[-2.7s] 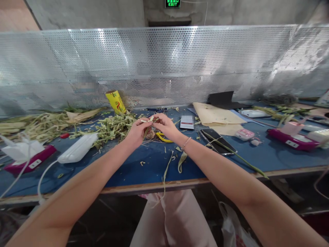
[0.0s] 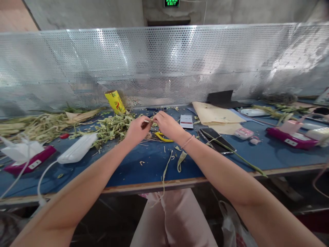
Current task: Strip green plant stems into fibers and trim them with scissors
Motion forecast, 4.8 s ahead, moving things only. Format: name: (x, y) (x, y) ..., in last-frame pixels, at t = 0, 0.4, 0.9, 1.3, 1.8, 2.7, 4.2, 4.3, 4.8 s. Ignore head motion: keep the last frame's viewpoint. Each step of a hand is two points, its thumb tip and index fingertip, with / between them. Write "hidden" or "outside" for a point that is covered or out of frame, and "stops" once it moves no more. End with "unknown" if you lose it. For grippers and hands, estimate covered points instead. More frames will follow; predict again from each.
left hand: (152, 124)/(152, 123) (151, 125)/(152, 125) (149, 123)/(148, 118) (152, 119)/(153, 126) (154, 125)/(153, 124) (151, 122)/(155, 120) (156, 127)/(153, 128) (156, 127)/(153, 128) (157, 126)/(154, 124)
right hand: (155, 121)/(152, 123) (155, 122)/(154, 125) (155, 120)/(157, 124) (156, 120)/(157, 124) (157, 121)/(157, 126) (155, 121)/(156, 124) (156, 125)/(157, 128) stops

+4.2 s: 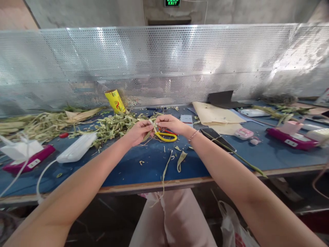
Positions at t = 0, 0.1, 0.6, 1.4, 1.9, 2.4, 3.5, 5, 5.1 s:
small folded bundle of pale green plant strips: (152, 125) (153, 125) (152, 121) (151, 122) (152, 122) (151, 121) (136, 116) (138, 118) (138, 118)
left hand: (156, 127)/(153, 128) (156, 127)/(153, 128) (157, 126)/(155, 124) (154, 122)/(152, 122) (155, 125)/(154, 123) (155, 124)/(154, 124) (141, 116)/(138, 118) stops
right hand: (156, 124)/(157, 128) (157, 125)/(158, 128) (157, 122)/(158, 127) (157, 120)/(154, 123) (156, 121)/(158, 126) (155, 121)/(157, 126) (158, 132)/(160, 131) (167, 127)/(167, 123) (167, 128)/(167, 124)

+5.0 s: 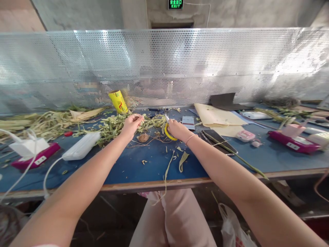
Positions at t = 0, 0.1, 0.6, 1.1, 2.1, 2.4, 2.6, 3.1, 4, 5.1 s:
small folded bundle of pale green plant strips: (141, 118) (141, 118) (142, 118) (142, 118) (142, 119) (143, 120) (143, 120) (145, 121) (141, 128) (141, 118)
yellow-handled scissors: (168, 130) (168, 131) (172, 138) stops
length of brown twine: (151, 141) (151, 141) (151, 141) (151, 141) (153, 137) (154, 136) (155, 135) stops
left hand: (144, 117)/(142, 120) (145, 117)/(143, 120) (146, 117)/(144, 120) (146, 118)/(144, 120) (147, 119)/(144, 121) (148, 120)/(145, 122) (148, 120)/(145, 122) (150, 121)/(148, 123) (145, 130)/(142, 131) (146, 118)/(142, 120)
right hand: (169, 127)/(169, 124) (169, 129)/(169, 125) (172, 129)/(168, 125) (167, 133)/(161, 134) unknown

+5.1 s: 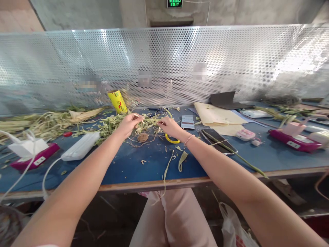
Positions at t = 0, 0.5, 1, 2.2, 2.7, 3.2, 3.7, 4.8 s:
small folded bundle of pale green plant strips: (140, 117) (148, 121) (150, 121) (151, 123) stops
left hand: (145, 118)/(141, 120) (154, 123)/(150, 124) (154, 122)/(151, 124) (157, 126)/(154, 127) stops
right hand: (159, 124)/(157, 127) (154, 122)/(152, 124) (160, 113)/(159, 116) (153, 122)/(156, 130) (155, 123)/(155, 121) (154, 122)/(157, 125) (155, 123)/(155, 123) (157, 124)/(156, 122)

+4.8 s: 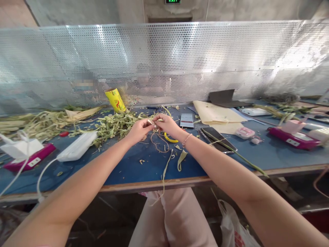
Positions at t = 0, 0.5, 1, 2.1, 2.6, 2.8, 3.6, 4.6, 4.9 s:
left hand: (156, 126)/(153, 128) (154, 123)/(152, 124) stops
right hand: (155, 123)/(154, 121) (154, 118)/(155, 122) (151, 122)/(151, 121) (152, 125)/(150, 121) (154, 124)/(152, 122) (154, 125)/(154, 124) (153, 122)/(155, 123) (154, 123)/(152, 126) (153, 125)/(151, 128)

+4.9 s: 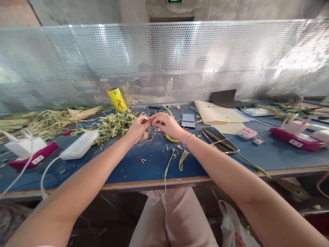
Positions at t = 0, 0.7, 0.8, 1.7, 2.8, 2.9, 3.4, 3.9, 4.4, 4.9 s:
right hand: (155, 124)/(153, 127) (155, 120)/(153, 122) (155, 120)/(153, 122) (154, 124)/(149, 123) (156, 123)/(146, 123) (156, 123)/(147, 123) (152, 126)/(147, 126) (156, 124)/(145, 123) (160, 121)/(148, 122) (161, 122)/(150, 123)

